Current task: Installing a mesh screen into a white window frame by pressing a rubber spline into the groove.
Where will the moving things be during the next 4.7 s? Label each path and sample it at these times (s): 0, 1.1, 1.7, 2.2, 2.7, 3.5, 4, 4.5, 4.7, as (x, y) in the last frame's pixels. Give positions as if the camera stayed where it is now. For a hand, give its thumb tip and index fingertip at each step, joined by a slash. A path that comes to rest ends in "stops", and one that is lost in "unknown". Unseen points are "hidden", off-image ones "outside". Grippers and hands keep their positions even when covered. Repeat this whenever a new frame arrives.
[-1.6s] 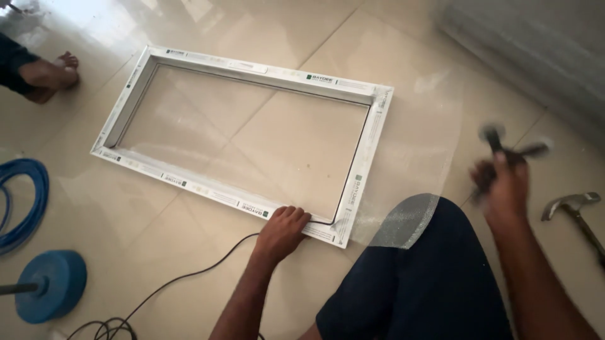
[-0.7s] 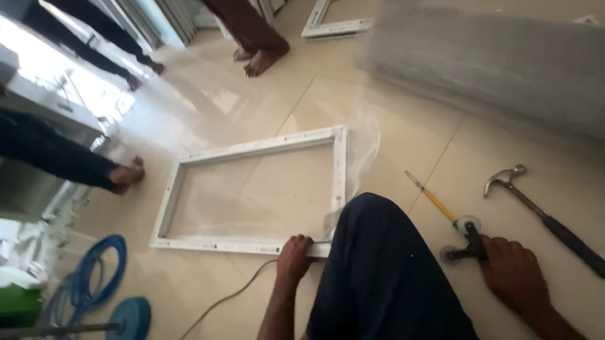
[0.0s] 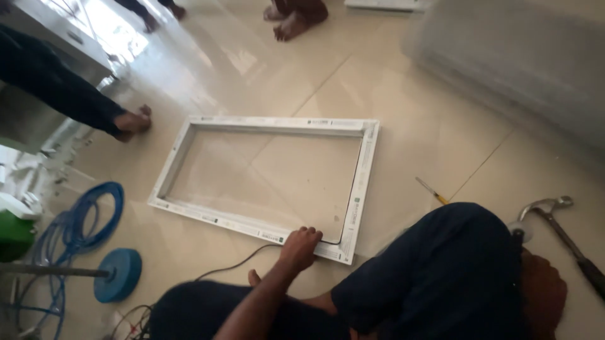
black two-wheeled spline roller: (519, 241) (350, 201) (341, 215) (337, 217) (331, 217) (332, 217) (347, 226) (310, 216) (317, 216)
black rubber spline cord: (236, 265) (236, 265) (251, 223) (252, 221) (254, 221) (249, 225) (286, 216) (279, 216) (279, 217)
left hand: (314, 257)/(316, 243) (318, 237)/(319, 231) (320, 236)/(321, 232) (320, 233)/(319, 231) (321, 234)/(321, 232) (318, 236)/(320, 229) (297, 229)/(298, 223) stops
right hand: (520, 265)/(527, 265) (354, 207)/(365, 200) (343, 221)/(348, 214) (342, 220)/(346, 215) (341, 222)/(343, 217) (338, 220)/(341, 217) (352, 230)/(357, 227) (318, 221)/(324, 218) (317, 221)/(324, 216)

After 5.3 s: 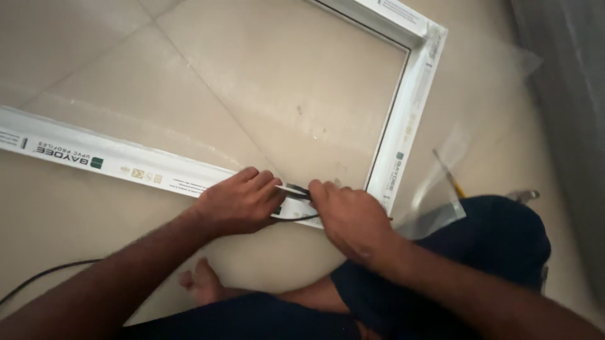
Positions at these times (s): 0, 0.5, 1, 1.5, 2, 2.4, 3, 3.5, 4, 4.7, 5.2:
black two-wheeled spline roller: (302, 194) (329, 204) (337, 217) (345, 221) (332, 211) (331, 210) (318, 208) (311, 204) (377, 265) (369, 322) (369, 322)
black rubber spline cord: (284, 219) (285, 221) (290, 224) (182, 253) (183, 235) (297, 220) (283, 225) (279, 225) (190, 230) (196, 228) (200, 214)
left hand: (278, 210)/(274, 197) (277, 217)/(272, 198) (289, 237)/(278, 202) (290, 235)/(297, 212) (288, 234)/(287, 211) (279, 220)/(280, 213) (270, 200)/(293, 173) (271, 201)/(290, 186) (306, 214)/(279, 210) (303, 214)/(285, 207) (296, 203)/(287, 205)
right hand: (330, 209)/(332, 203) (357, 219)/(352, 204) (357, 227)/(356, 215) (357, 228)/(360, 216) (350, 227)/(349, 212) (347, 227)/(343, 211) (330, 224)/(330, 213) (328, 222)/(327, 209) (389, 274)/(379, 250) (330, 229)/(330, 220) (314, 204)/(312, 205)

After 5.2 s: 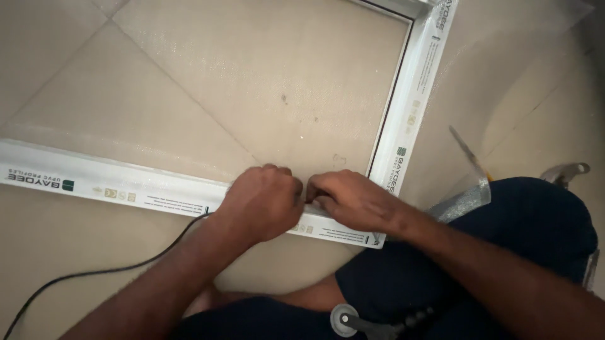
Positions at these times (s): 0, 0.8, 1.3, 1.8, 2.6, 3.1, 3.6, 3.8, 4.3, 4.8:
black two-wheeled spline roller: (378, 329) (378, 329) (371, 328) (374, 207) (360, 209) (352, 211) (336, 203) (331, 204) (308, 207) (303, 203)
black rubber spline cord: (194, 221) (200, 217) (193, 200) (195, 200) (196, 196) (196, 196) (187, 190) (187, 192) (181, 197) (180, 193)
left hand: (297, 201)/(289, 202) (294, 200)/(287, 196) (278, 185)/(281, 183) (278, 184)/(282, 182) (274, 186)/(272, 187) (274, 183)/(274, 183) (274, 177)/(276, 176) stops
right hand: (316, 202)/(316, 201) (330, 205)/(317, 190) (395, 332)/(364, 305) (386, 229)/(395, 211) (369, 228)/(374, 210) (368, 229)/(373, 213) (354, 222)/(357, 209) (342, 220)/(351, 206) (325, 220)/(333, 204) (320, 215)/(331, 203)

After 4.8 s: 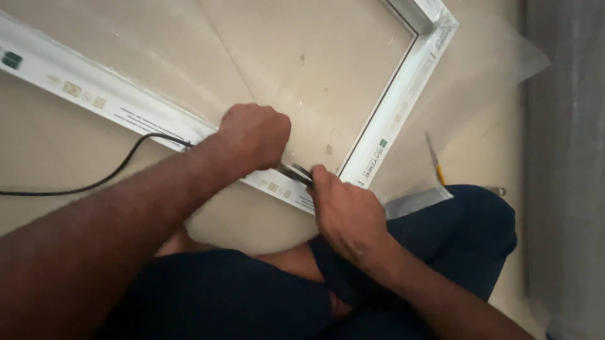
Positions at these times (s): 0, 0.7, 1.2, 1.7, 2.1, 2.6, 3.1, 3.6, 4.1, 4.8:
black two-wheeled spline roller: (302, 176) (341, 176) (344, 189) (333, 185) (314, 180) (330, 188) (325, 189) (331, 190) (358, 191) (329, 196)
black rubber spline cord: (164, 136) (172, 136) (174, 137) (186, 143) (170, 147) (178, 154) (174, 153) (186, 154) (190, 168) (182, 162)
left hand: (270, 147)/(271, 143) (265, 152)/(267, 148) (278, 163)/(269, 154) (281, 162)/(277, 165) (275, 160)/(273, 161) (276, 164)/(274, 161) (276, 166)/(275, 164) (294, 178)/(293, 171) (296, 177)/(295, 179) (296, 176)/(297, 174)
right hand: (312, 191)/(323, 183) (342, 196)/(349, 179) (349, 210)/(357, 191) (340, 204)/(346, 191) (330, 199)/(331, 184) (336, 204)/(340, 189) (345, 212)/(346, 193) (340, 208)/(349, 192) (361, 214)/(365, 190) (337, 221)/(347, 189)

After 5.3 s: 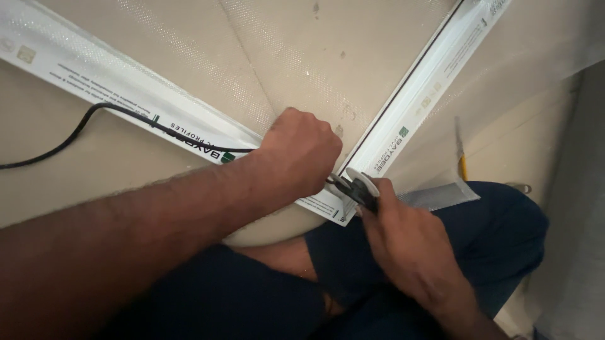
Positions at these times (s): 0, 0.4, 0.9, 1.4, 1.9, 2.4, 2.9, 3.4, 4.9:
black two-wheeled spline roller: (357, 191) (351, 189) (343, 186) (345, 182) (349, 187) (346, 184) (345, 183) (352, 185) (345, 183)
black rubber spline cord: (184, 135) (181, 133) (178, 126) (175, 121) (175, 118) (178, 114) (177, 113) (176, 112) (180, 108)
left hand: (310, 168)/(309, 162) (313, 166)/(310, 159) (313, 164)/(312, 152) (311, 157)/(313, 150) (310, 156)/(311, 150) (312, 157)/(310, 149) (311, 154)/(310, 145) stops
right hand: (359, 212)/(373, 187) (354, 211)/(369, 186) (347, 206)/(363, 179) (349, 205)/(367, 172) (351, 208)/(368, 181) (348, 207)/(364, 180) (347, 205)/(363, 181) (351, 205)/(365, 186) (345, 203)/(361, 179)

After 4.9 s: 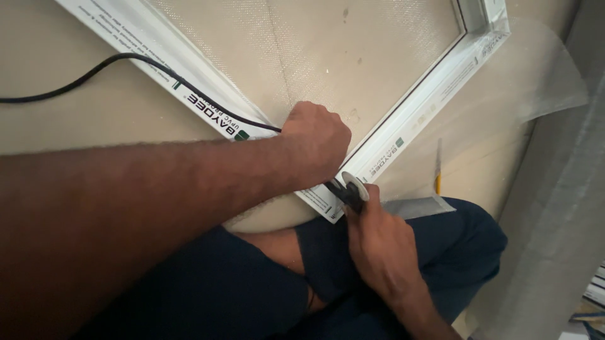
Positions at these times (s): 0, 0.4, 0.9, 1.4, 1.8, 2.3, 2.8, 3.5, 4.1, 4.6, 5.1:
black two-wheeled spline roller: (350, 193) (345, 187) (337, 183) (339, 179) (341, 176) (348, 179) (344, 178) (344, 179) (344, 182) (334, 178) (368, 189)
black rubber spline cord: (203, 96) (203, 89) (197, 87) (183, 81) (173, 99) (193, 101) (179, 95) (189, 113) (199, 118) (186, 102) (200, 110)
left hand: (322, 158)/(322, 151) (320, 164)/(319, 152) (311, 166)/(314, 151) (314, 169)/(326, 164) (324, 172)/(320, 167) (331, 168)/(326, 167) (329, 169)/(326, 169) (341, 190)/(330, 172) (354, 189)/(349, 174) (333, 179)/(326, 170) (353, 202)/(340, 172)
right hand: (348, 211)/(364, 190) (345, 209)/(365, 189) (342, 203)/(357, 189) (340, 198)/(357, 179) (347, 187)/(354, 170) (349, 187)/(360, 171) (347, 187)/(360, 167) (350, 192)/(358, 173) (343, 196)/(353, 184) (344, 190)/(349, 173) (385, 210)/(386, 204)

